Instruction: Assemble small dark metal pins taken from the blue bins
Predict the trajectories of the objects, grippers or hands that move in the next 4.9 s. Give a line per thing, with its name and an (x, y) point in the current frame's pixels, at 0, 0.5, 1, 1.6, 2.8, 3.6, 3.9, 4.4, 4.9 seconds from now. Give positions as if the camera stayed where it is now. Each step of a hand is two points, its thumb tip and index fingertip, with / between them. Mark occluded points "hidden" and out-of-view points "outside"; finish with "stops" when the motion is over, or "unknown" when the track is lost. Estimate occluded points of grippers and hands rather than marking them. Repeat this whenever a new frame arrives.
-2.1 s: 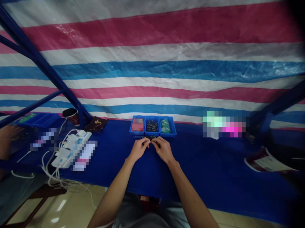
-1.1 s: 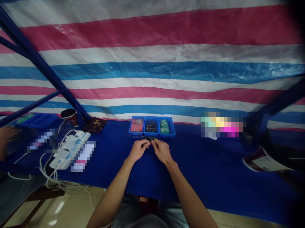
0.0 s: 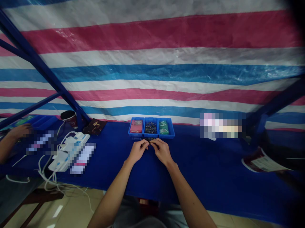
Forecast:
right hand: (152, 143)/(148, 142) (152, 144)/(149, 145) (152, 144)/(151, 146) (151, 143)/(150, 146) (151, 143)/(152, 150) stops

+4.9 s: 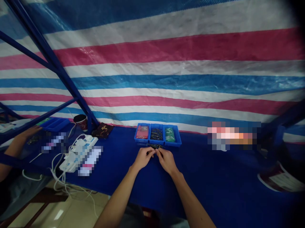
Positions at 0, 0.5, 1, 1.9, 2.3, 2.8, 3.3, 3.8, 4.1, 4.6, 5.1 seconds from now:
small dark metal pin: (156, 150) (155, 150) (156, 151) (156, 151) (156, 151) (155, 150) (155, 151) (154, 150) (154, 152) (163, 140) (157, 149)
left hand: (155, 150)/(156, 155) (155, 151)/(156, 156) (155, 151)/(155, 156) (156, 151)/(156, 157) (156, 151)/(156, 156) (155, 150)/(155, 154) (155, 150)/(155, 156) (154, 149)/(153, 156) (152, 147)/(151, 156) (146, 142)/(145, 151) (148, 143)/(148, 146)
right hand: (157, 150)/(158, 156) (157, 150)/(158, 157) (157, 150)/(158, 157) (158, 150)/(156, 154) (157, 149)/(157, 155) (158, 150)/(154, 152) (157, 150)/(157, 156) (156, 149)/(157, 157) (155, 151)/(154, 154) (164, 140)/(162, 139) (159, 148)/(158, 150)

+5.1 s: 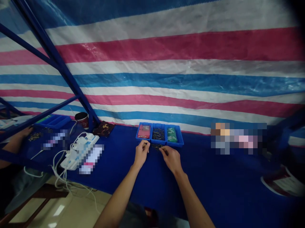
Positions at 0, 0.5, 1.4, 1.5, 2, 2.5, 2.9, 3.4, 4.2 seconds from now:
small dark metal pin: hidden hidden (157, 151) (157, 151) (167, 151) (167, 149) (166, 149) (167, 149) (157, 150)
left hand: (150, 143)/(150, 146) (152, 145)/(154, 147) (153, 145)/(154, 147) (153, 145)/(154, 147) (154, 147)/(155, 149) (155, 148)/(157, 150) (155, 148)/(157, 150) (155, 147)/(157, 149) (157, 151)/(158, 151)
right hand: (161, 148)/(160, 150) (159, 151)/(158, 151) (159, 151)/(158, 152) (158, 151)/(158, 151) (168, 149)/(167, 151) (169, 149)/(166, 147) (168, 148)/(166, 148) (169, 149)/(167, 149) (159, 151)/(157, 153)

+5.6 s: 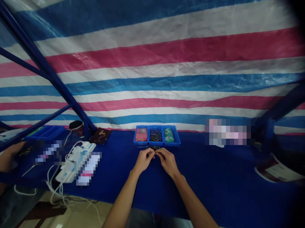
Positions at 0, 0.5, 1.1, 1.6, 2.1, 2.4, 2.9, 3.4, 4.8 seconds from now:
right hand: (158, 153)/(154, 152) (159, 152)/(155, 154) (158, 153)/(155, 153) (158, 152)/(156, 154) (158, 152)/(156, 154) (158, 152)/(155, 154) (158, 153)/(157, 157) (158, 152)/(155, 155) (158, 152)/(156, 154)

